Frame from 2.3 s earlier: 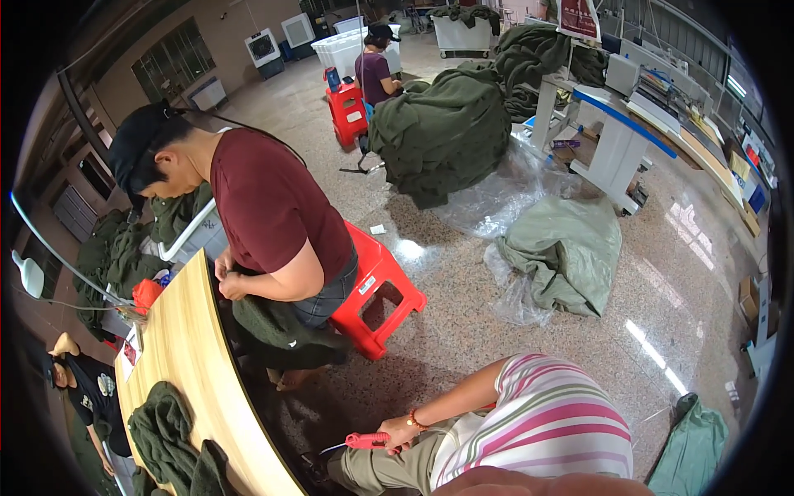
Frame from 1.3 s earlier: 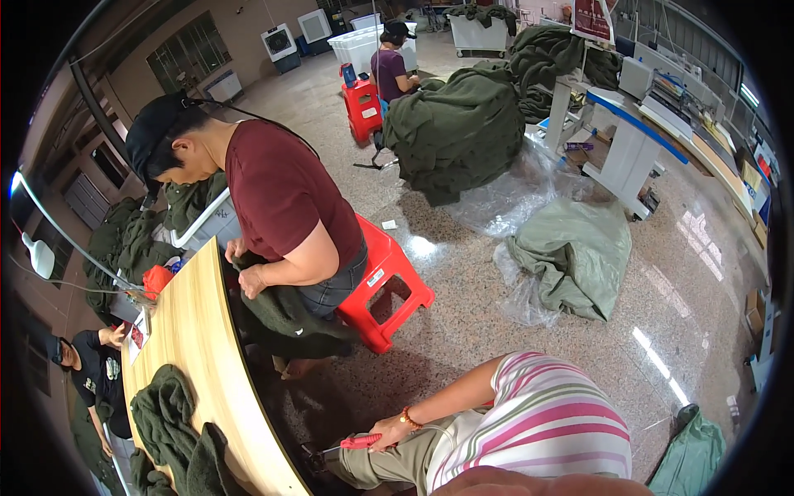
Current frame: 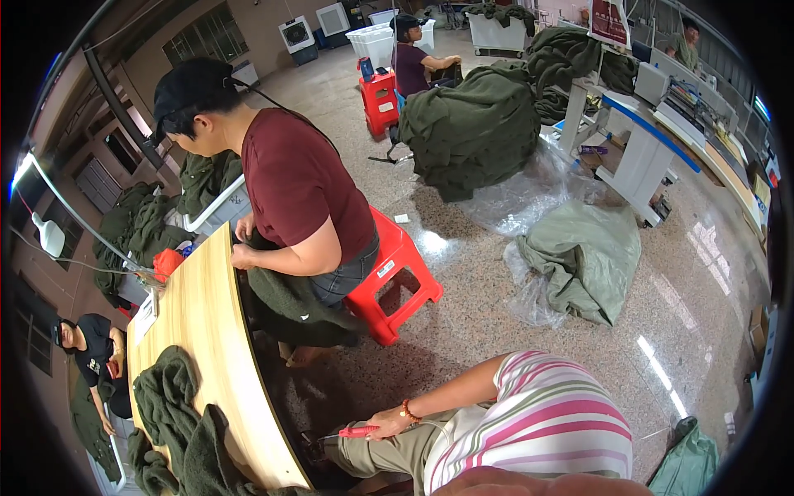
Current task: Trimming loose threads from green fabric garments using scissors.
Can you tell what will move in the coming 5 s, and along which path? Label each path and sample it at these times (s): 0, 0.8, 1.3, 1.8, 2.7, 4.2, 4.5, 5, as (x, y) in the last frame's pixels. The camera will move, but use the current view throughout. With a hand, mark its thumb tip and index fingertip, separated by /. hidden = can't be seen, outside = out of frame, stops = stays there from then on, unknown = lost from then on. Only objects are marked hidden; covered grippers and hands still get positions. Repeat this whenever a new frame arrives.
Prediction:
red-handled thread trimming tool: (355, 433) (329, 429) (338, 494) (333, 494) outside (338, 471) (343, 454) (347, 472)
green knit cardigan: (211, 456) outside outside outside outside outside outside (251, 489)
right hand: (365, 439)/(379, 439) (353, 441)/(351, 435) (360, 493)/(338, 483) (358, 494)/(337, 485) outside/(363, 494) (367, 473)/(340, 465) (372, 457)/(352, 447) (371, 471)/(351, 463)

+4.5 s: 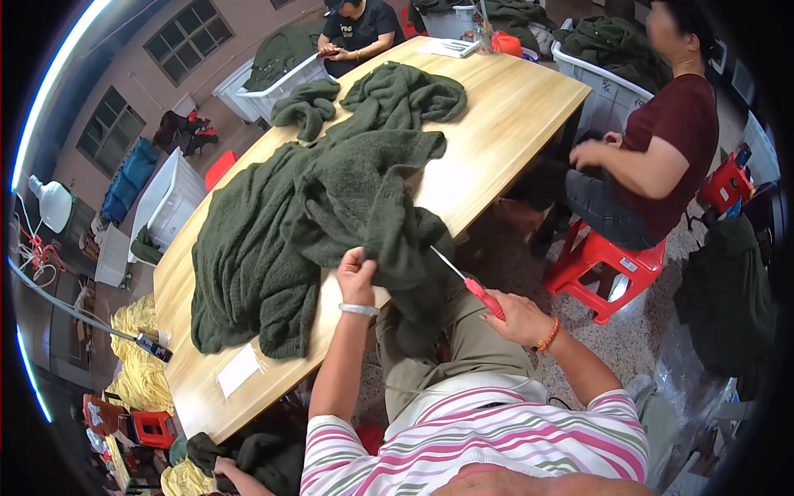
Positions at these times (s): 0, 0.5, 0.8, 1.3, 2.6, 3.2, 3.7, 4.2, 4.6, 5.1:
red-handled thread trimming tool: (475, 289) (451, 297) (442, 303) (449, 306) (472, 298) (410, 303) (408, 310) (430, 321) (449, 293) (471, 275)
green knit cardigan: (370, 217) (382, 206) (385, 205) (393, 205) (382, 222) (367, 230) (367, 230) (378, 224) (393, 213) (391, 200)
left hand: (376, 260)/(371, 248) (359, 252)/(335, 245) (404, 241)/(356, 221) (405, 239)/(372, 219) (377, 271)/(356, 251) (233, 462)/(212, 459) outside (373, 270)/(338, 251) (349, 219)/(344, 202) (345, 158)/(343, 140)
right hand: (484, 319)/(485, 295) (463, 321)/(462, 298) (456, 324)/(453, 301) (464, 328)/(457, 304) (486, 326)/(478, 306) (430, 319)/(422, 306) (425, 329)/(411, 310) (450, 339)/(440, 315) (463, 314)/(461, 300) (479, 302)/(468, 280)

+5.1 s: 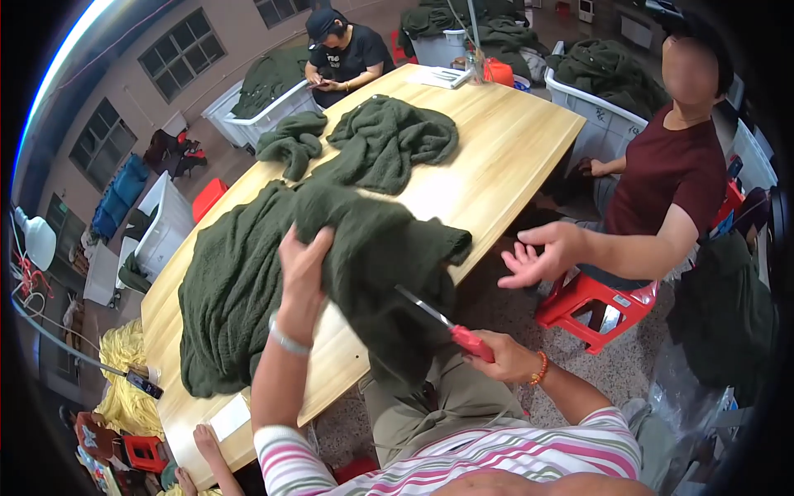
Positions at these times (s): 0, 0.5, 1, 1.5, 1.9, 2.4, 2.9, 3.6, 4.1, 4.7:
red-handled thread trimming tool: (462, 336) (523, 314) (505, 314) (470, 313) (499, 311) (482, 315) (480, 311) (467, 296) (470, 300) (477, 290)
green knit cardigan: (378, 267) (480, 111) (590, 211) stops
green knit cardigan: (385, 140) (385, 140) (374, 152) (364, 224) (400, 265) (389, 258) (388, 261) (386, 260) (382, 260) (386, 272)
left hand: (329, 225)/(325, 203) (437, 99)/(423, 84) (395, 229)/(387, 219) (232, 394)/(232, 391) (359, 296)/(351, 273) (424, 242)/(426, 232) (420, 248)/(416, 243) (416, 233)/(412, 229) (414, 236)/(408, 234) (419, 217)/(416, 214)
right hand: (469, 363)/(458, 341) (516, 338)/(515, 319) (499, 337)/(500, 318) (471, 341)/(471, 323) (491, 339)/(492, 319) (489, 339)/(493, 324) (484, 337)/(486, 317) (475, 321)/(477, 306) (479, 328)/(482, 310) (484, 314)/(485, 300)

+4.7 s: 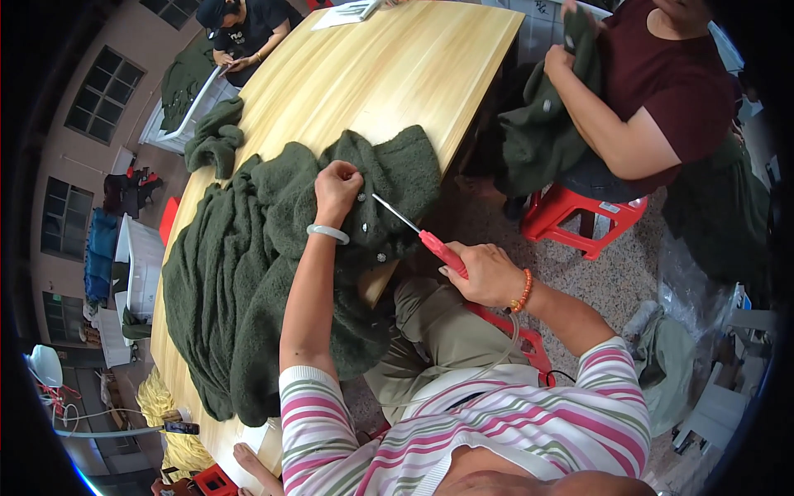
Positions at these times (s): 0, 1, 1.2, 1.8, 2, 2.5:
red-handled thread trimming tool: (433, 244) (443, 280) (457, 267) (465, 252) (435, 254) (402, 290)
green knit cardigan: (341, 242) (333, 242) (336, 240) (297, 198) (237, 196) (267, 264)
left hand: (356, 174)/(352, 171) (359, 221)/(356, 212) (385, 262)/(358, 225) (148, 122)/(153, 114) (46, 173)/(51, 163) (232, 319)/(232, 317)
right hand: (446, 271)/(447, 253) (463, 305)/(462, 285) (468, 294)/(465, 272) (471, 281)/(470, 260) (448, 278)/(443, 258) (416, 314)/(405, 297)

